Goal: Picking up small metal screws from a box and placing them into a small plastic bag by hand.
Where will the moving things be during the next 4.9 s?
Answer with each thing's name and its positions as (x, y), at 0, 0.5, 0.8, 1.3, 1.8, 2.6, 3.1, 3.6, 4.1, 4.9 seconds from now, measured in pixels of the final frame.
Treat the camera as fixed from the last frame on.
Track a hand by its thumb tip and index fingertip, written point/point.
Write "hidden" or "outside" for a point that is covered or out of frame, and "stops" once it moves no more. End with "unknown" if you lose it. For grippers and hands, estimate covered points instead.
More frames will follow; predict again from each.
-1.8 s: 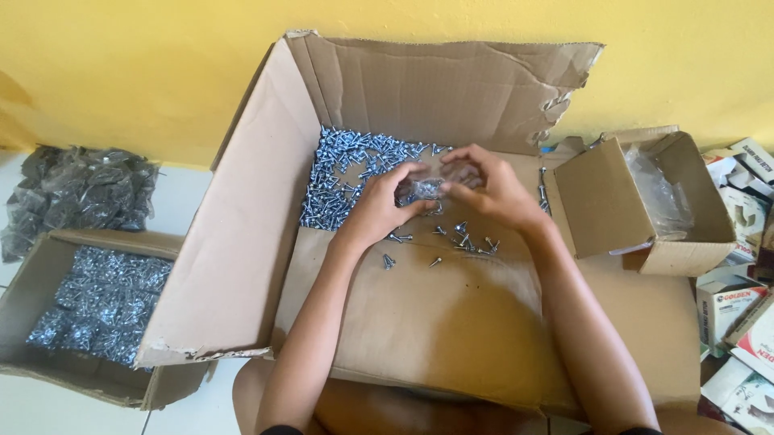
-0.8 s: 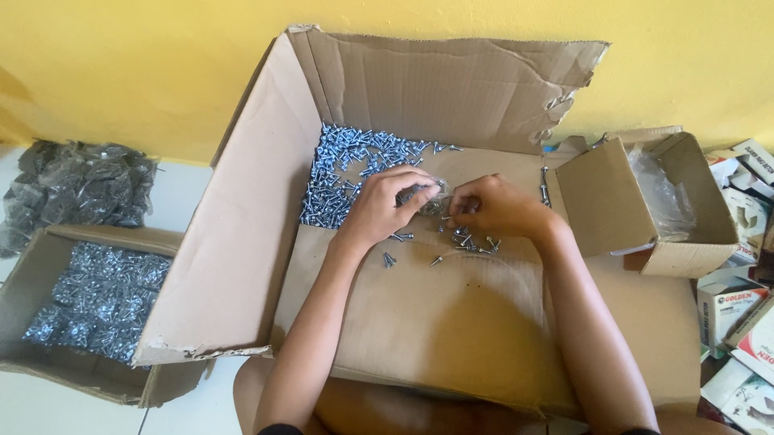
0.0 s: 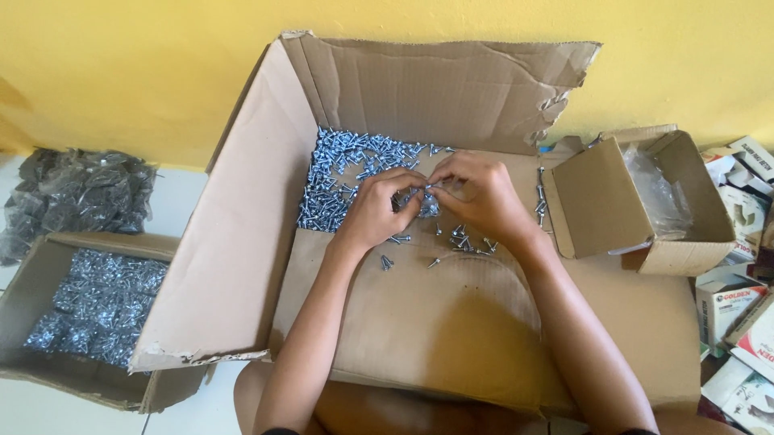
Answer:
left hand: (423, 195)/(431, 188) (421, 194)/(432, 186) (424, 193)/(431, 188) (422, 191)/(430, 189) (423, 192)/(430, 190) (414, 192)/(434, 188) (412, 191)/(428, 195) (423, 207)/(438, 199) (430, 212)/(443, 198) (433, 212)/(444, 199)
right hand: (432, 191)/(431, 184) (432, 195)/(432, 184) (455, 196)/(457, 189) (471, 240)/(465, 228) (467, 238)/(458, 229) (443, 212)/(440, 194) (450, 212)/(451, 201) (448, 202)/(451, 198) (439, 207)/(441, 208) (437, 206)/(440, 204)

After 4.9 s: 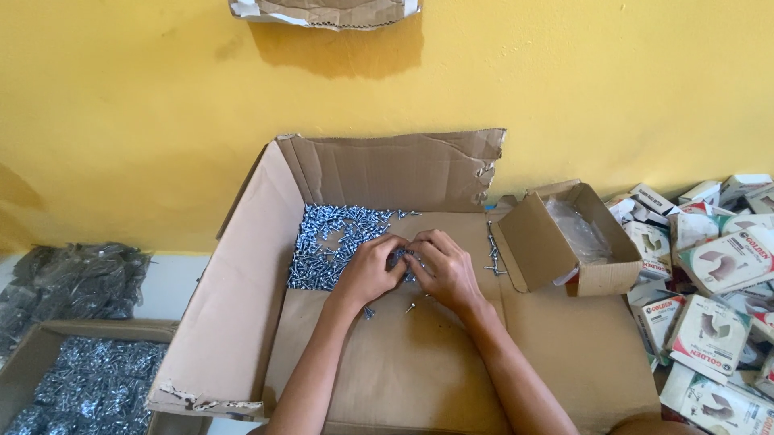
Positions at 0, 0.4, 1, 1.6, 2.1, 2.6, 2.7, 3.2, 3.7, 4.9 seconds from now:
left hand: (405, 259)/(413, 248) (402, 255)/(413, 245) (403, 255)/(413, 247) (403, 253)/(412, 246) (400, 247)/(413, 245) stops
right hand: (407, 254)/(409, 252) (432, 257)/(434, 252) (419, 303)/(416, 277) (438, 291)/(433, 292) (439, 287)/(436, 281) (430, 252)/(425, 244) (427, 247)/(421, 240) (414, 250)/(408, 244) (410, 250)/(407, 248) (431, 280)/(432, 273)

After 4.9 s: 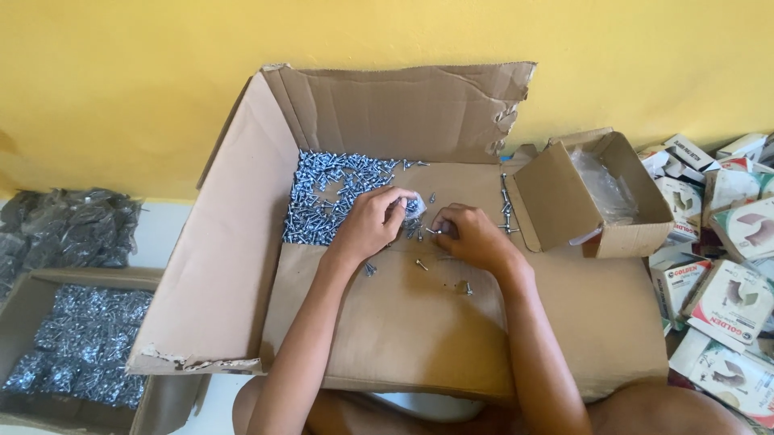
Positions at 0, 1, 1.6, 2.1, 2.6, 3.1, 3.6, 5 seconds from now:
right hand: (436, 239)/(437, 232) (426, 211)/(424, 209) (421, 210)/(420, 209) (418, 212)/(413, 208) (443, 232)/(444, 226) (436, 248)/(436, 237) (438, 238)/(434, 232) (425, 205)/(429, 201)

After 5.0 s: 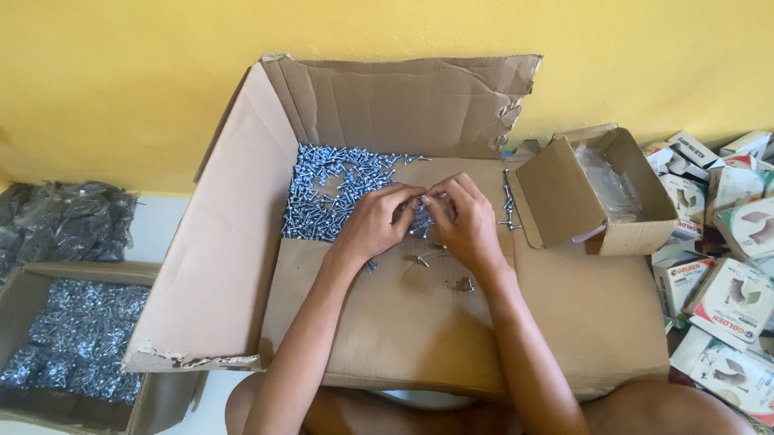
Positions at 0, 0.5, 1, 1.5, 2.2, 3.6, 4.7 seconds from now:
small clear plastic bag of screws: (420, 217) (419, 215) (420, 212) (426, 202) (419, 191) (415, 220) (415, 231)
left hand: (417, 201)/(429, 194) (420, 205)/(423, 197) (417, 192)/(415, 196) (428, 235)/(423, 194) (431, 224)/(410, 204) (423, 200)/(422, 201) (419, 218)/(415, 219)
right hand: (428, 200)/(433, 196) (435, 210)/(433, 203) (416, 219)/(446, 171) (421, 220)/(430, 191) (425, 214)/(434, 184) (432, 209)/(430, 203) (431, 223)/(433, 237)

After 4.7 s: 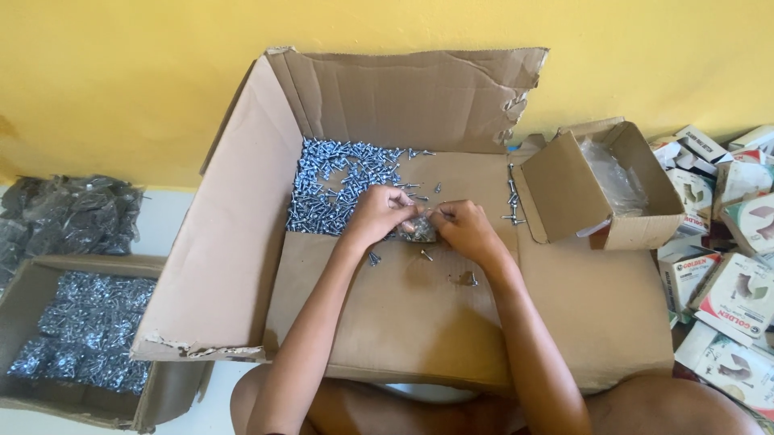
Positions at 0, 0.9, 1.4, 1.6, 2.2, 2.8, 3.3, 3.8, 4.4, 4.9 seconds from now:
small clear plastic bag of screws: (418, 226) (425, 203) (428, 191) (428, 186) (429, 194) (399, 215) (237, 331) (145, 355) (42, 367) (43, 370)
left hand: (423, 213)/(418, 214) (411, 176)/(407, 182) (436, 205)/(425, 177) (438, 198)/(419, 175) (413, 178)/(422, 200) (374, 199)/(386, 218) (195, 329)/(225, 338) (110, 347)/(132, 361) (29, 351)/(42, 361) (36, 357)/(39, 371)
right hand: (434, 219)/(437, 232) (424, 219)/(421, 193) (440, 191)/(437, 186) (441, 184)/(429, 184) (446, 179)/(437, 199) (420, 201)/(404, 206) (248, 315)/(250, 301) (143, 360)/(152, 350) (25, 350)/(63, 353) (17, 357)/(61, 362)

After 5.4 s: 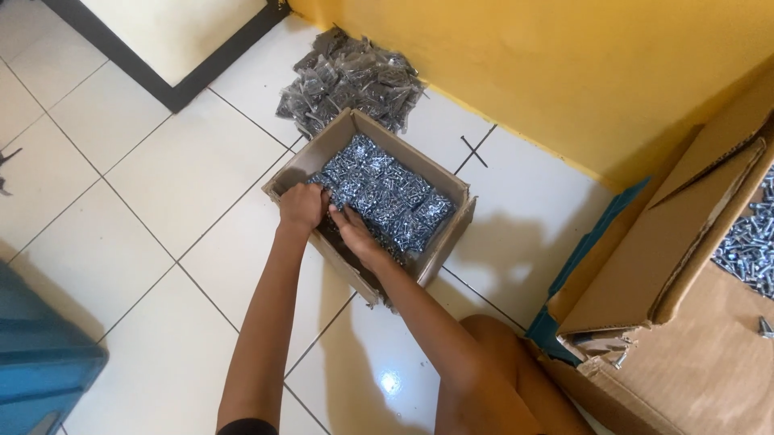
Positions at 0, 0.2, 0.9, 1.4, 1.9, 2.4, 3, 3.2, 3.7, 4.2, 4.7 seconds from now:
left hand: (327, 196)/(320, 198) (326, 196)/(324, 193) (324, 194)/(321, 196) (332, 205)/(332, 198) (340, 203)/(331, 199) (341, 198)/(334, 204) (351, 245)/(349, 231) (390, 358)/(379, 325) outside outside outside
right hand: (330, 204)/(344, 205) (328, 211)/(343, 208) (331, 229)/(337, 196) (335, 237)/(333, 208) (346, 234)/(343, 217) (347, 232)/(343, 216) (364, 285)/(355, 254) (404, 393)/(386, 340) outside outside outside

